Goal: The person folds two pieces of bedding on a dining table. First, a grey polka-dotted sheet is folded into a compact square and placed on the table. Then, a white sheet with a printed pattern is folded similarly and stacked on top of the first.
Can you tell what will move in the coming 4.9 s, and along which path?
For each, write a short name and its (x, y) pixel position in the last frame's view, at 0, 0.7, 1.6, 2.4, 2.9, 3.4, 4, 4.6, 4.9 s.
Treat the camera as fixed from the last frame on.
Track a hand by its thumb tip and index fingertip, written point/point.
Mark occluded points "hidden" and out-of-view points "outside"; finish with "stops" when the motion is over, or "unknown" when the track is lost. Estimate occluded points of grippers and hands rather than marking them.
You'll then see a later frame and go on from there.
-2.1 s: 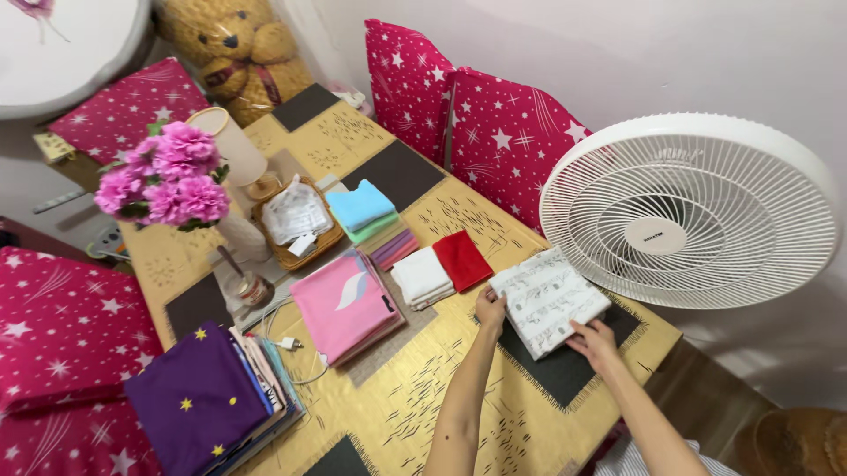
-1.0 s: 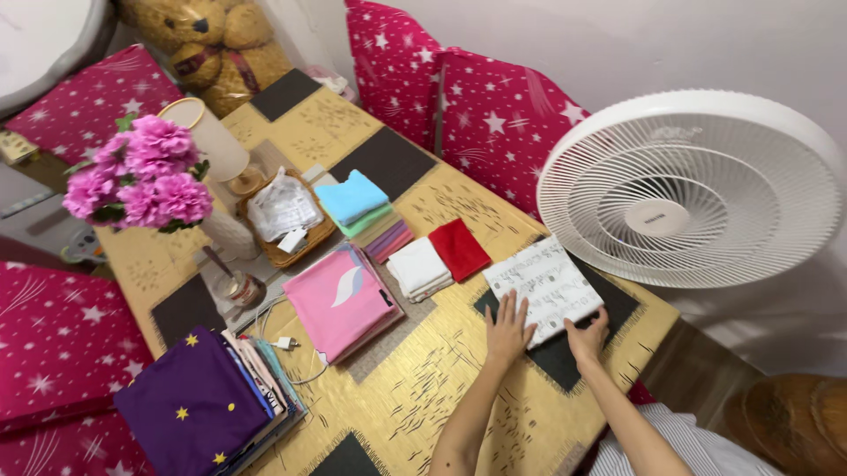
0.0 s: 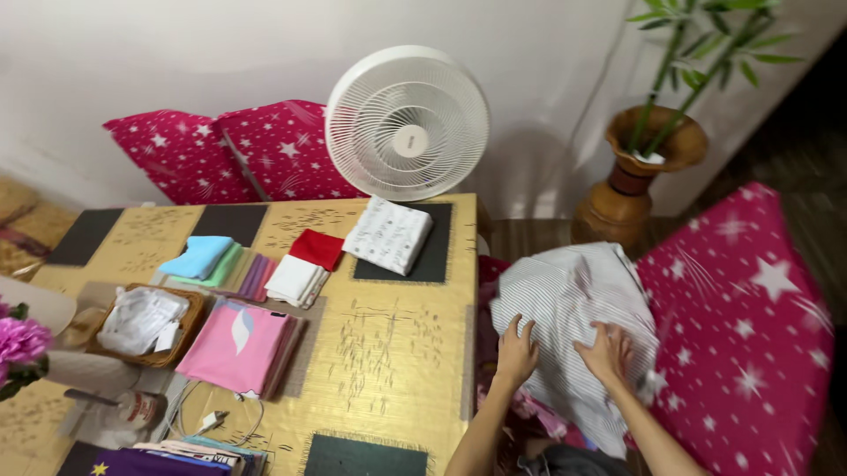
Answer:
white and grey striped sheet: (576, 331) (580, 323) (565, 280) (408, 330) (344, 427) (305, 444) (412, 407) (272, 370) (343, 384)
left hand: (535, 345)/(530, 321) (609, 381)/(568, 329) (540, 271)/(533, 225) (133, 333)/(112, 330) outside outside outside outside outside
right hand: (572, 344)/(592, 321) (587, 293)/(602, 285) (542, 234)/(539, 220) (468, 226)/(457, 196) (374, 192)/(365, 192) (348, 153)/(336, 157) (474, 304)/(423, 286) (327, 188)/(317, 187) (372, 229)/(362, 223)

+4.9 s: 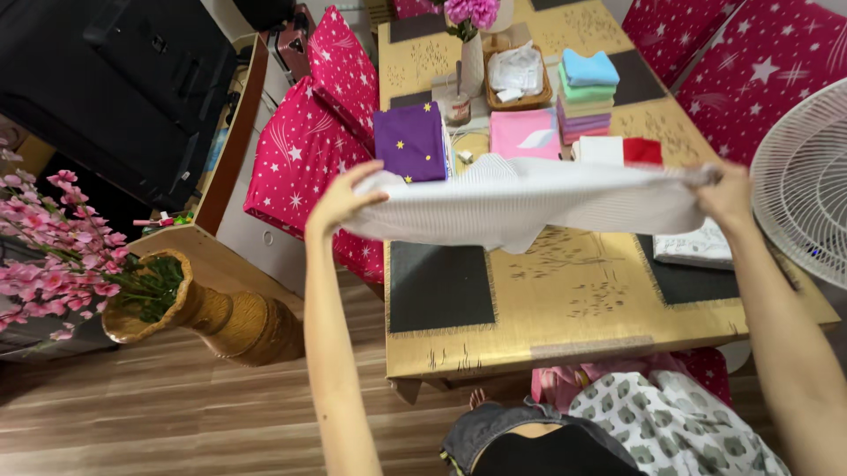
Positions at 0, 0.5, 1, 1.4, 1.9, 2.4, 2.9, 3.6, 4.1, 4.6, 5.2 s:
white and grey striped sheet: (529, 202) (523, 239) (494, 236) (439, 260) (406, 255) (384, 239) (499, 300) (500, 286) (500, 252) (500, 263) (496, 272)
left hand: (388, 199)/(382, 166) (320, 233)/(332, 231) (326, 218)/(320, 212) (502, 228)/(499, 196) (380, 201)/(384, 197) (256, 161)/(263, 161) (289, 237)/(308, 230) (357, 225)/(353, 234) (407, 209)/(390, 197) (483, 264)/(481, 247) (372, 309)/(346, 311)
right hand: (686, 184)/(687, 170) (720, 233)/(711, 236) (664, 215)/(669, 191) (496, 214)/(500, 186) (470, 227)/(472, 218) (573, 254)/(574, 252) (637, 274)/(640, 275) (630, 196)/(643, 199) (601, 161)/(625, 149) (505, 263)/(502, 242) (589, 296)/(620, 284)

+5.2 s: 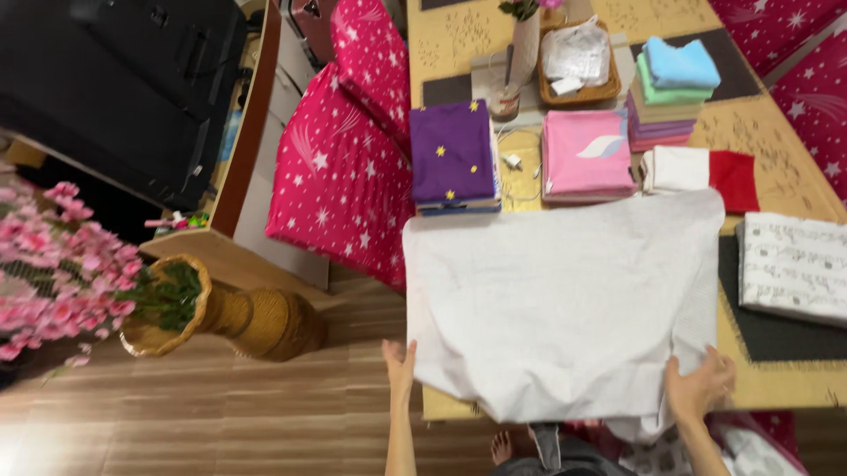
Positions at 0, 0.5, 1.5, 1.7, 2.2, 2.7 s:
white and grey striped sheet: (559, 311) (544, 315) (581, 326) (576, 334) (588, 377) (562, 351)
left hand: (413, 338)/(383, 333) (398, 341)/(393, 341) (474, 365)/(458, 343) (439, 340)/(435, 339) (361, 426)/(371, 421) (379, 334)/(376, 333)
right hand: (671, 351)/(714, 344) (710, 386)/(719, 391) (643, 423)/(721, 395) (691, 431)/(724, 408) outside (790, 329)/(802, 305)

